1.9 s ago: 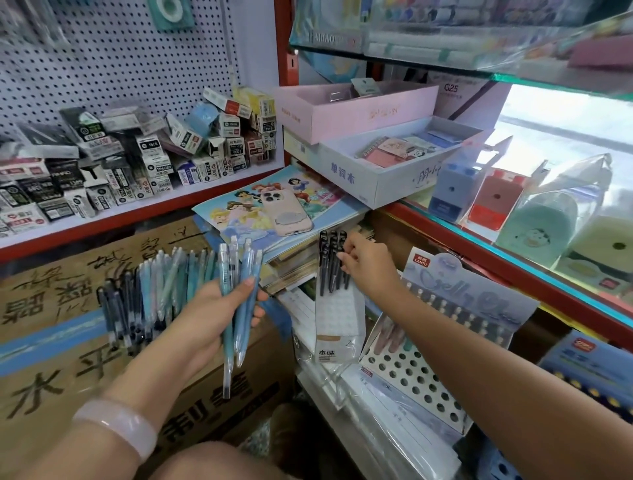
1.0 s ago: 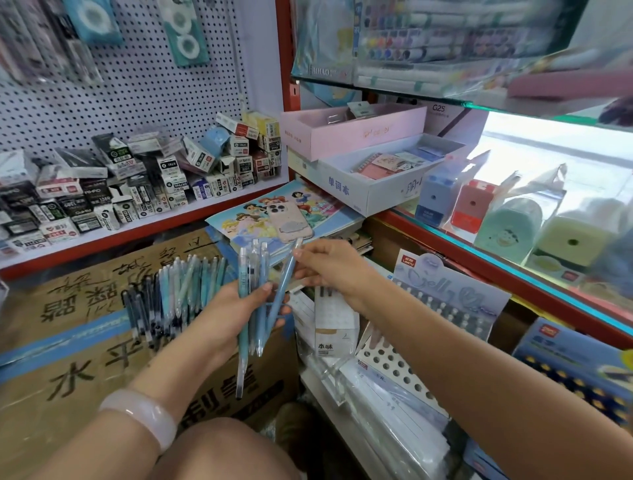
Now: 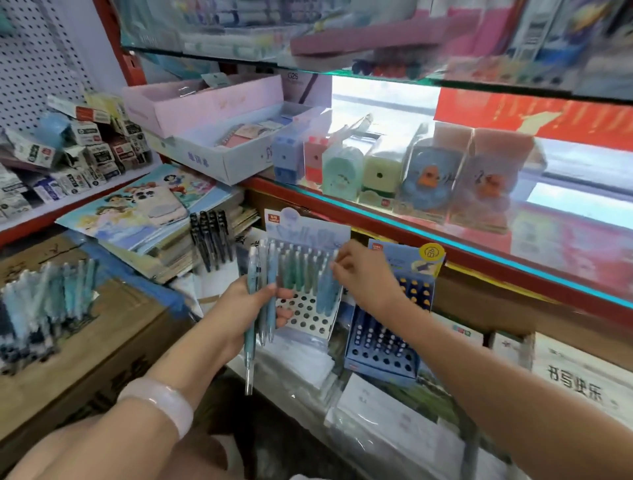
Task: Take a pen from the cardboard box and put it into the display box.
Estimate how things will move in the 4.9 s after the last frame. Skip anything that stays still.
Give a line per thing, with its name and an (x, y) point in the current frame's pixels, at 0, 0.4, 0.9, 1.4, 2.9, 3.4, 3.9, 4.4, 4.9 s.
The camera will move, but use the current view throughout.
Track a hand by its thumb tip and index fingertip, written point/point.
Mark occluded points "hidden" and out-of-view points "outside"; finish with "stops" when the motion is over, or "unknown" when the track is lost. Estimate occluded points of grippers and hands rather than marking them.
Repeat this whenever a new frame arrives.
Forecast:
light blue pen: (330, 287) (320, 295) (318, 295) stops
light blue pen: (272, 291) (255, 292) (247, 290) (249, 290) (322, 303) stops
pale grey-green pen: (263, 289) (245, 290) (232, 288) (229, 290) (238, 291) (252, 257) (307, 267) (300, 272) (293, 275)
teal pen: (251, 307) (233, 310) (217, 311) (211, 312) (214, 315) (196, 312) (204, 317) (207, 304) (210, 293)
black gel pen: (249, 344) (235, 347) (223, 351) (215, 352) (219, 350) (200, 344) (205, 347) (209, 328) (216, 313)
left hand: (276, 283)/(283, 278) (260, 283)/(263, 277) (250, 284)/(259, 283) (246, 286)/(257, 284) (245, 287)/(258, 291) (224, 281)/(238, 287) (223, 305)/(221, 301) (228, 289)/(233, 288) (231, 286)/(242, 286)
right hand: (331, 260)/(337, 263) (315, 283)/(321, 285) (307, 256)/(318, 263) (252, 248)/(256, 263) (296, 256)/(307, 265) (279, 216)/(276, 222) (304, 248)/(309, 246) (301, 255)/(303, 256) (279, 243)/(278, 245)

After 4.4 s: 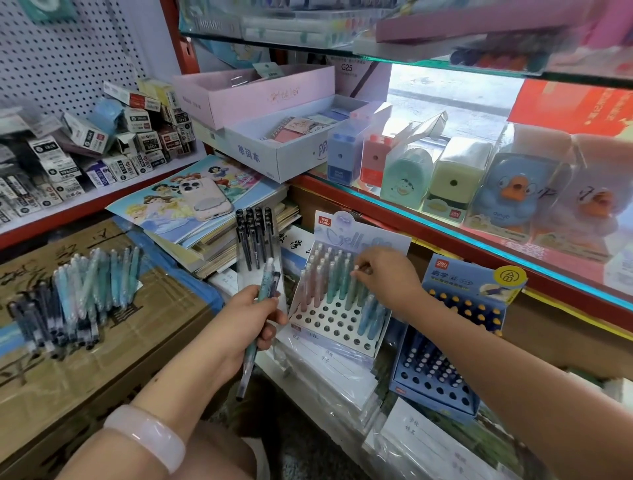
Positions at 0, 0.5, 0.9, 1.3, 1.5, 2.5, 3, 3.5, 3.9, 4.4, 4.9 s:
teal pen: (259, 315) (266, 306) (284, 274) (342, 247) (344, 273) (331, 289) hidden hidden hidden hidden hidden
black gel pen: (256, 338) (267, 325) (266, 327) (240, 317) (232, 307) (239, 301) (242, 265) (266, 227) (264, 240) hidden hidden
left hand: (277, 298)/(283, 297) (284, 297)/(295, 297) (290, 310)/(298, 307) (253, 292)/(268, 288) (241, 281)/(252, 273) (244, 280)/(248, 262) (227, 274)/(231, 258) (179, 276)/(175, 245) (174, 278)/(171, 251) (85, 298)/(84, 278) outside
right hand: (353, 265)/(354, 265) (333, 251)/(330, 252) (299, 236)/(295, 246) (357, 211)/(360, 209) (350, 241)/(351, 239) (293, 238)/(289, 242) (251, 214)/(256, 217) (263, 205)/(271, 205) (258, 225)/(267, 222) (165, 213)/(175, 213) (23, 271)/(30, 265)

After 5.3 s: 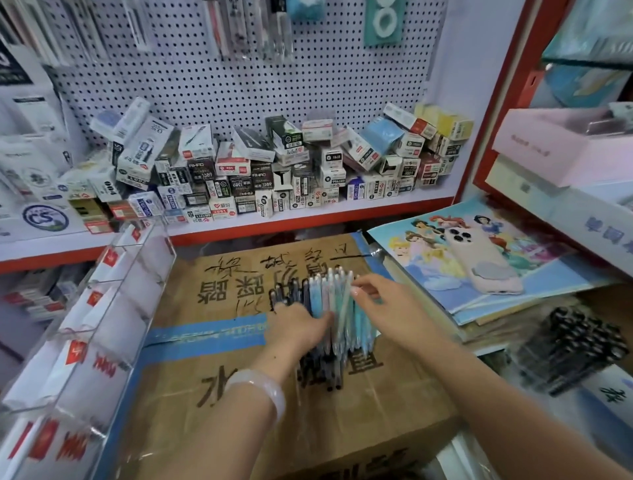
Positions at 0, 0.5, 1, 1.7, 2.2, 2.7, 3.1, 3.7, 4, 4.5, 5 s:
pale grey-green pen: (344, 307) (360, 329) (399, 374) (406, 368) (406, 368) (406, 368) (406, 368) (406, 368) (406, 368) hidden hidden
pink pen: hidden hidden (291, 310) (352, 324) (475, 328) outside outside outside stops
black gel pen: hidden hidden hidden hidden hidden hidden hidden hidden hidden outside (514, 426)
pink pen: hidden (298, 304) (276, 305) (321, 336) (409, 348) (598, 431) (595, 421) (600, 447) outside (565, 444) (484, 379)
left hand: (334, 307)/(310, 332) (322, 322)/(304, 314) (297, 316)/(291, 314) (364, 371)/(360, 368) (466, 370)/(479, 394) outside outside outside outside outside (536, 414)/(537, 429)
right hand: (352, 283)/(348, 277) (367, 284)/(362, 279) (372, 304)/(370, 303) (366, 284)/(360, 297) (547, 278)/(537, 305) outside outside outside outside outside outside

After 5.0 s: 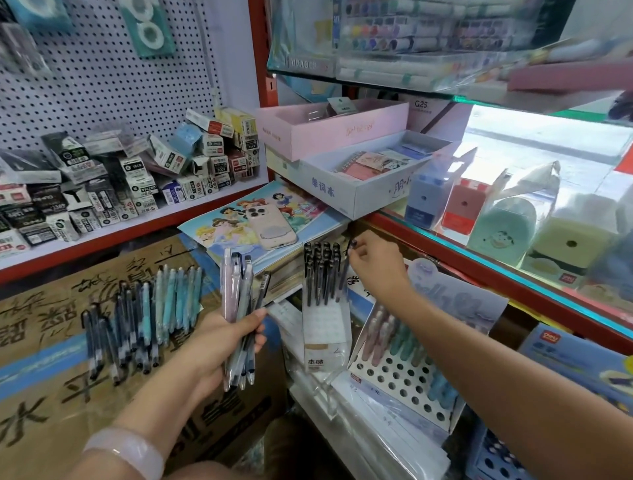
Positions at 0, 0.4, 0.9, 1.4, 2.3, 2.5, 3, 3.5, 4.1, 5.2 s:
black gel pen: (343, 272) (336, 272) (329, 277) hidden hidden hidden hidden hidden hidden hidden
black gel pen: (253, 325) (254, 322) (256, 318) (266, 322) (319, 276) (316, 281) hidden hidden hidden hidden
black gel pen: hidden hidden hidden hidden (241, 320) (241, 320) (257, 315) (307, 271) (326, 280) hidden
black gel pen: hidden hidden hidden (247, 307) (221, 312) (221, 313) (236, 315) (233, 322) (229, 320) (256, 314)
light blue pen: hidden hidden hidden hidden (229, 328) (229, 328) (242, 330) (240, 336) (238, 332) (255, 348)
pink pen: (228, 302) (228, 302) (229, 299) (238, 301) (208, 304) (207, 305) (217, 304) (215, 307) (212, 306) (233, 308)
left hand: (267, 312)/(265, 320) (267, 311)/(264, 315) (270, 307)/(268, 311) (281, 312)/(279, 315) (245, 313)/(251, 310) (246, 313)/(249, 308) (259, 315)/(264, 312) (251, 317)/(257, 312) (248, 312)/(254, 311) (271, 327)/(278, 321)
right hand: (350, 248)/(353, 246) (341, 252)/(345, 251) (323, 254)/(328, 256) (279, 268)/(277, 277) (314, 262)/(322, 266) (313, 273)/(320, 278) (277, 265)/(265, 270) (334, 227)/(331, 230) (323, 258)/(328, 262) (270, 257)/(268, 264)

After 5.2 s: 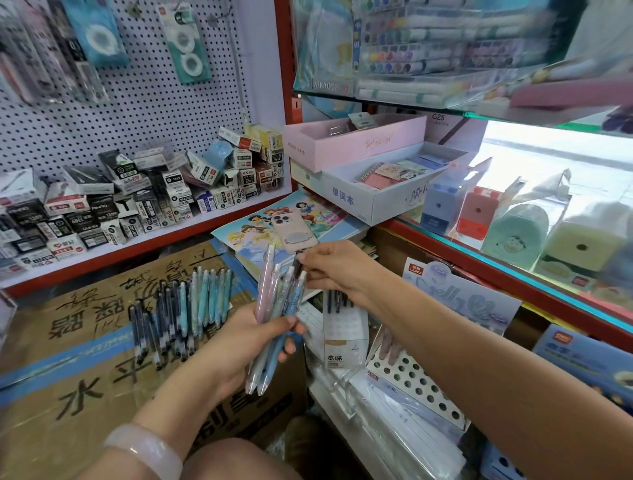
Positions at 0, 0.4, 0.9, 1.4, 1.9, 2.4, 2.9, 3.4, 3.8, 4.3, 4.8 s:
black gel pen: (283, 305) (356, 251) (353, 280) (351, 285) hidden hidden hidden hidden hidden hidden hidden
light blue pen: (283, 332) (283, 329) (281, 322) (287, 321) (326, 304) (457, 342) (463, 380) (458, 389) stops
pale grey-green pen: (269, 332) (271, 330) (270, 325) (275, 324) (296, 340) (325, 355) (338, 369) (349, 366) (362, 366) (388, 320) (454, 341)
pink pen: hidden hidden (264, 321) (267, 320) (288, 338) (316, 355) (328, 369) (335, 372) (342, 371) (328, 368) (332, 366)
pink pen: (263, 299) (263, 302) (256, 301) (260, 300) (280, 315) (308, 332) (320, 342) (327, 342) (335, 338) (322, 337) (327, 338)
left hand: (296, 317)/(302, 312) (293, 316)/(298, 311) (289, 308)/(292, 304) (294, 307)/(296, 303) (315, 317)/(324, 321) (336, 333)/(346, 334) (350, 347)/(354, 345) (358, 346)/(362, 343) (370, 349)/(377, 347) (355, 339)/(364, 338) (354, 327)/(362, 335)
right hand: (295, 257)/(293, 263) (377, 212)/(377, 217) (352, 261)/(355, 263) (337, 258)/(339, 267) (342, 260)/(338, 263) (472, 303)/(474, 306) (464, 358)/(465, 357) (461, 372)/(467, 375) (414, 328)/(405, 330) (410, 289)/(405, 293) (459, 316)/(460, 315)

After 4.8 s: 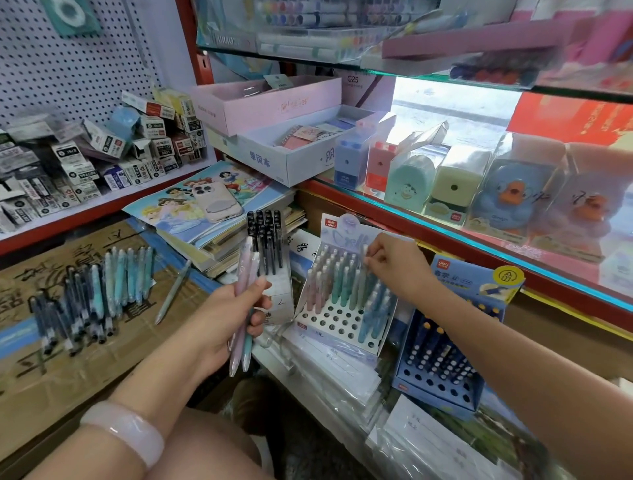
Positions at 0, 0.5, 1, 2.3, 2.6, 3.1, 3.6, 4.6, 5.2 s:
pink pen: (244, 314) (251, 313) (253, 313) (311, 265) (316, 286) (305, 296) (311, 294) stops
teal pen: (248, 327) (254, 326) (256, 325) (216, 307) (220, 300) (222, 299) (237, 303) (336, 282) (334, 286)
pink pen: (241, 291) (245, 291) (248, 291) (209, 286) (210, 290) (212, 293) (226, 291) (224, 296) (248, 295)
left hand: (266, 277)/(276, 285) (270, 280)/(281, 286) (273, 280)/(283, 286) (228, 272)/(242, 280) (227, 274)/(240, 272) (229, 280)/(243, 274) (249, 288)/(256, 296) (230, 279)/(249, 286) (254, 289)/(264, 287)
right hand: (365, 258)/(366, 258) (373, 267)/(375, 266) (368, 269)/(371, 265) (332, 228)/(327, 233) (310, 263)/(311, 265) (303, 274)/(307, 277) (254, 250)/(247, 260) (338, 262)/(339, 260) (321, 255)/(329, 262)

